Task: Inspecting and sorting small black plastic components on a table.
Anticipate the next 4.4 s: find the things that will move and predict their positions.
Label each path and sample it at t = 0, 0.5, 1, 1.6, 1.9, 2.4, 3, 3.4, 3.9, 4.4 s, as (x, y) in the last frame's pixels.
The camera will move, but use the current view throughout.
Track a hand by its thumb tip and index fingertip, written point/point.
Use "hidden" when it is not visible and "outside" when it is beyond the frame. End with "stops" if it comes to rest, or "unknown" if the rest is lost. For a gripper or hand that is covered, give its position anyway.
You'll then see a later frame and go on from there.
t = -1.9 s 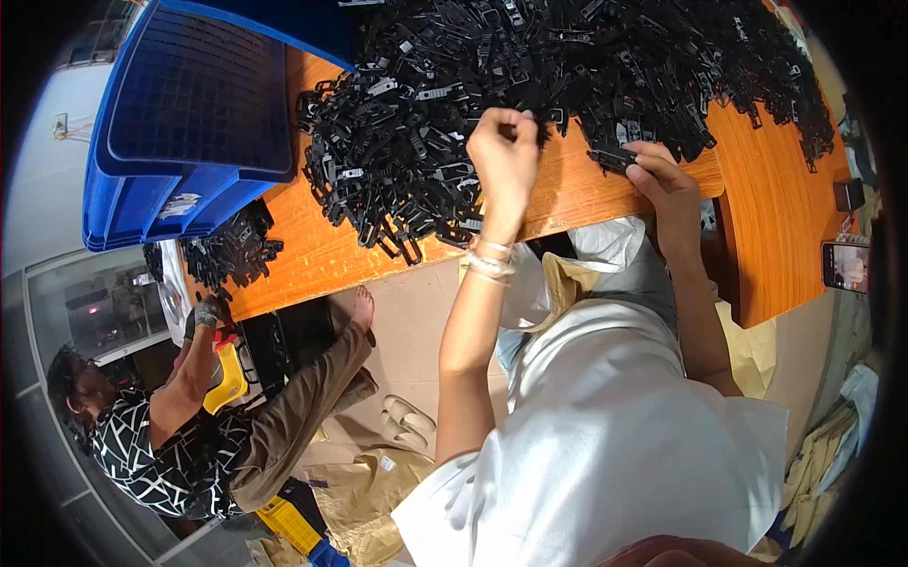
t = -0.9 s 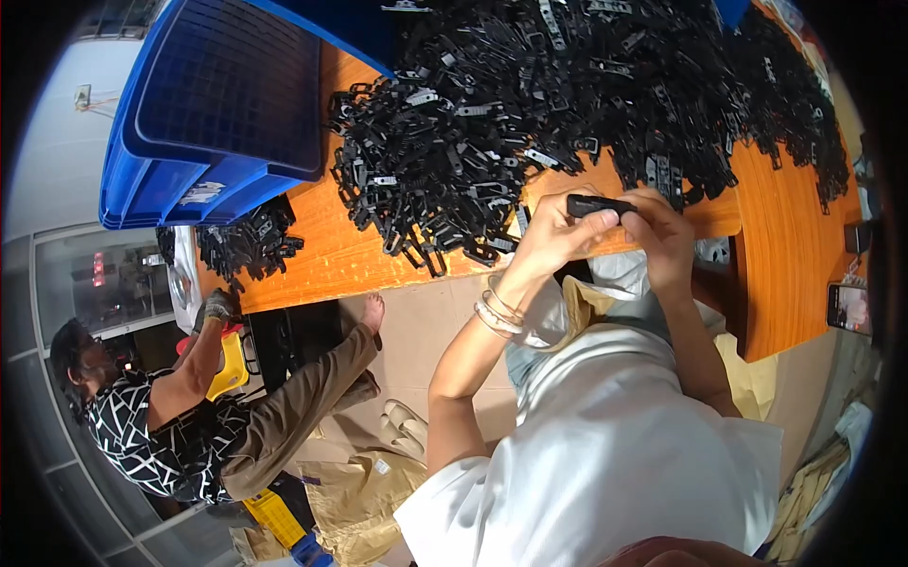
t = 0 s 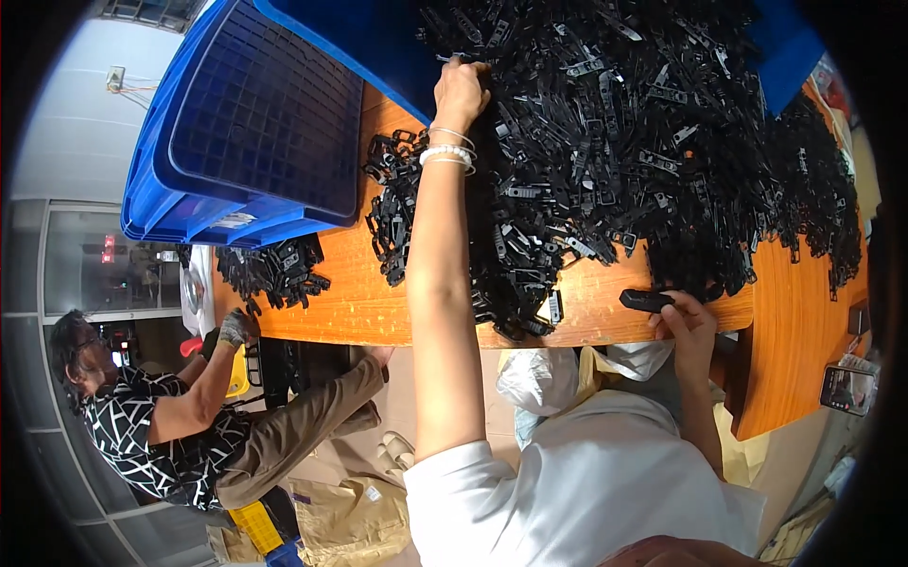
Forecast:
black plastic latch assembly: (647, 301) (641, 300) (636, 290) (613, 336) (610, 343) (621, 360) hidden hidden hidden hidden
long black plastic plate: hidden hidden (613, 263) (609, 318) (608, 335) hidden hidden hidden hidden hidden
black plastic latch frame: hidden hidden hidden hidden hidden hidden (597, 281) (608, 297) (620, 304) (627, 309)
left hand: (478, 83)/(482, 65) (516, 87)/(512, 72) (594, 278)/(615, 239) (607, 348)/(610, 308) (614, 362)/(614, 323) (569, 259)/(563, 256) (588, 291)/(589, 278) (609, 309)/(610, 289) (625, 320)/(621, 293) (629, 325)/(627, 296)
right hand: (666, 306)/(662, 293) (662, 306)/(656, 293) (661, 298)/(657, 278) (637, 341)/(632, 305) (637, 345)/(633, 321) (640, 363)/(640, 347) (757, 258)/(762, 254) (758, 256)/(761, 249) (764, 251)/(772, 230) (783, 277)/(780, 272)

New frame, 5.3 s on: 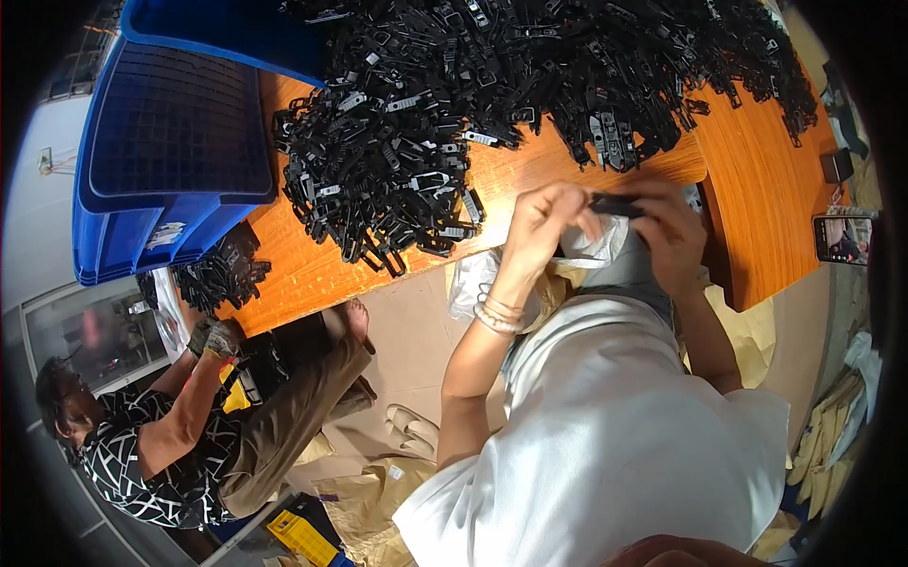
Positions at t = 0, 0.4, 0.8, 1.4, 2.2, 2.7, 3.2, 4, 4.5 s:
black plastic latch frame: (613, 206) (640, 191) (600, 196) (571, 212) (601, 206) (600, 203) (599, 206) (574, 207) (544, 207)
black plastic latch lever: hidden hidden (565, 177) (552, 215) hidden hidden hidden hidden hidden
long black plastic plate: hidden hidden hidden hidden hidden hidden hidden (371, 91) (510, 180)
left hand: (587, 201)/(592, 191) (580, 157)/(569, 155) (544, 181)/(545, 190) (584, 218)/(585, 215) (355, 79)/(352, 77) (330, 83)/(329, 82) (382, 26)/(386, 18) (390, 86)/(364, 90) (521, 179)/(511, 171)
right hand: (632, 220)/(627, 206) (651, 204)/(645, 196) (624, 199)/(618, 192) (600, 216)/(598, 203) (624, 198)/(616, 200) (621, 197)/(616, 198) (621, 200)/(617, 203) (598, 207)/(591, 210) (580, 204)/(571, 190)

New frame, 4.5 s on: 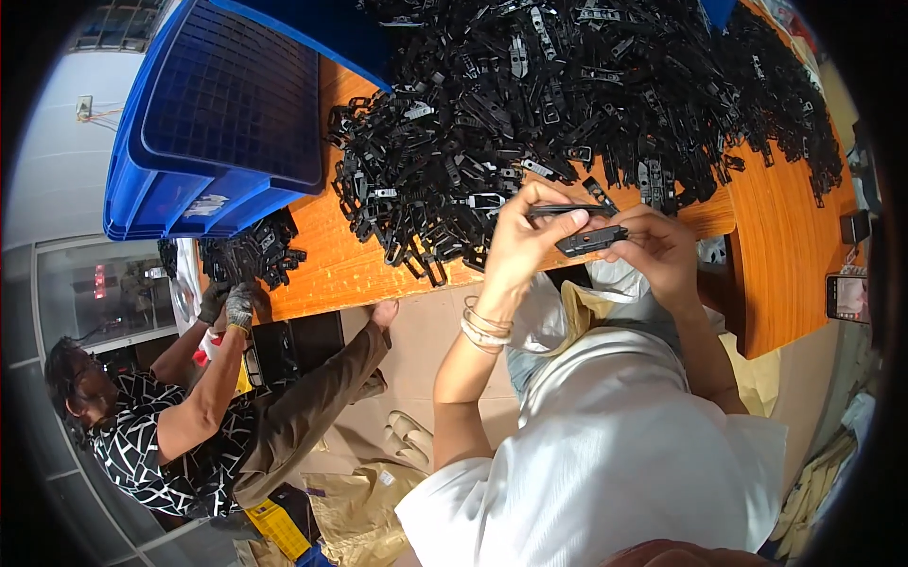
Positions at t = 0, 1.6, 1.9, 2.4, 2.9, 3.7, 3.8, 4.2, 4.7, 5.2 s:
black plastic latch lever: (599, 194) (599, 194) (599, 194) (599, 194) (604, 200) (591, 245) (589, 241) hidden hidden hidden
black plastic latch frame: hidden hidden (548, 191) (606, 245) (653, 223) (609, 244) (607, 242) (624, 234) (625, 242) (605, 239)
left hand: (575, 210)/(567, 202) (533, 185)/(532, 180) (544, 206)/(542, 192) (611, 262)/(610, 236) (588, 205)/(583, 196) (620, 250)/(616, 261) (617, 246)/(616, 258) (474, 56)/(456, 59) (455, 63)/(441, 69) (463, 102)/(460, 106)
right hand: (624, 241)/(617, 227) (730, 190)/(728, 180) (744, 167)/(746, 150) (627, 261)/(621, 248) (667, 239)/(662, 228) (629, 251)/(627, 232) (629, 248)/(623, 229) (648, 237)/(638, 227) (643, 245)/(635, 241) (630, 243)/(620, 234)

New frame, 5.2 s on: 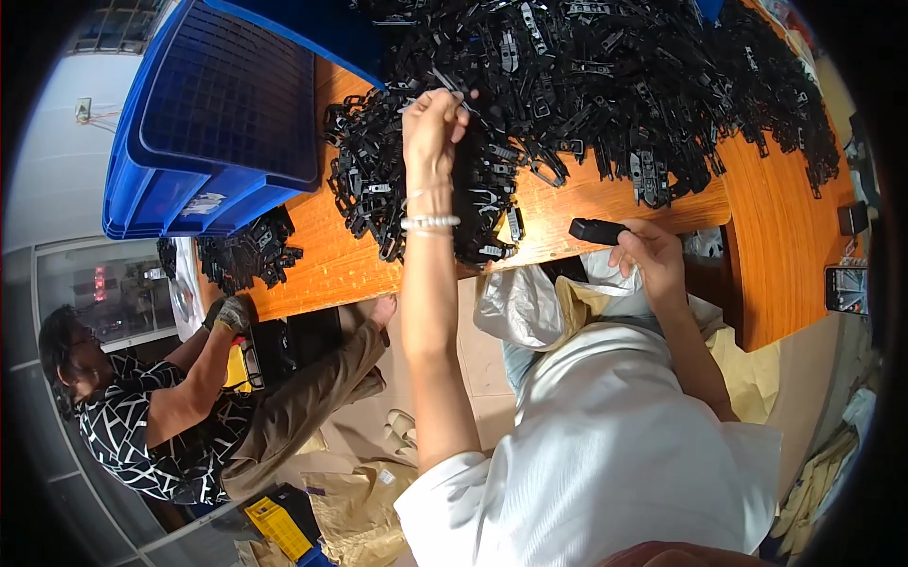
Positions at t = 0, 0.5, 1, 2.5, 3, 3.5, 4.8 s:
long black plastic plate: (454, 91) (575, 213) (587, 220) hidden hidden hidden hidden
black plastic latch lever: hidden hidden hidden (552, 164) (552, 164) (552, 164) (590, 214)
left hand: (455, 97)/(451, 101) (567, 228)/(582, 193) (596, 256)/(586, 213) (561, 195)/(549, 196) (606, 220)/(601, 184) (603, 228)/(602, 204) (588, 224)/(592, 201)
right hand: (624, 235)/(614, 226) (632, 227)/(628, 205) (623, 246)/(621, 215) (735, 134)/(738, 128) (650, 217)/(647, 209) (637, 239)/(637, 224) (638, 218)/(631, 215)

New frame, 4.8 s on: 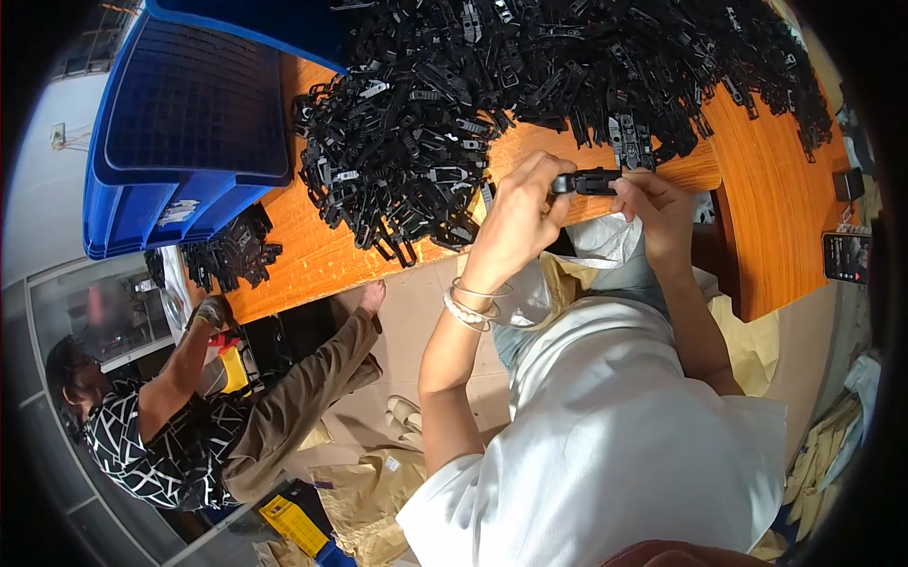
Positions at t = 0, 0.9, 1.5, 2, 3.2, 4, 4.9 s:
black plastic latch frame: (596, 181) (564, 195) (613, 188) (581, 198) (599, 236) hidden hidden
black plastic latch lever: (566, 184) (544, 195) hidden hidden hidden hidden hidden
black plastic latch frame: (488, 196) (488, 196) hidden hidden (492, 197) (574, 198) (593, 217)
left hand: (565, 196)/(568, 170) (580, 201)/(580, 209) (436, 33)/(419, 29) (522, 141)/(527, 139) (510, 213)/(496, 209) (567, 201)/(574, 184) (590, 222)/(592, 194)
right hand: (620, 186)/(612, 183) (597, 200)/(594, 189) (638, 190)/(627, 176) (613, 200)/(603, 179) (617, 238)/(611, 223) (706, 118)/(711, 109) (640, 220)/(640, 208)

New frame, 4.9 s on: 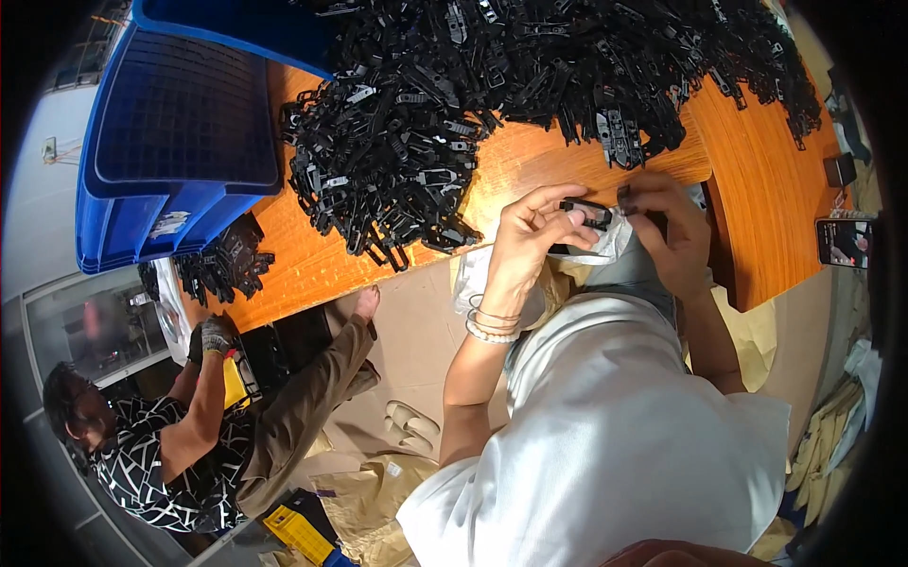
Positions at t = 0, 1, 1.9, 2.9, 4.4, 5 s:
black plastic latch frame: (586, 214) (601, 200) (591, 187) (555, 209) (562, 230) (578, 223)
black plastic latch lever: hidden hidden (563, 191) (539, 209) hidden hidden
long black plastic plate: hidden hidden hidden hidden (551, 212) (572, 199)
left hand: (583, 219)/(585, 191) (573, 185)/(576, 175) (566, 203)/(574, 194) (570, 210)/(570, 218) (555, 186)/(559, 164) (568, 210)/(571, 202)
right hand: (633, 215)/(633, 203) (621, 231)/(617, 216) (619, 185)/(610, 186) (586, 215)/(571, 192) (598, 225)/(582, 214) (599, 224)/(591, 208)

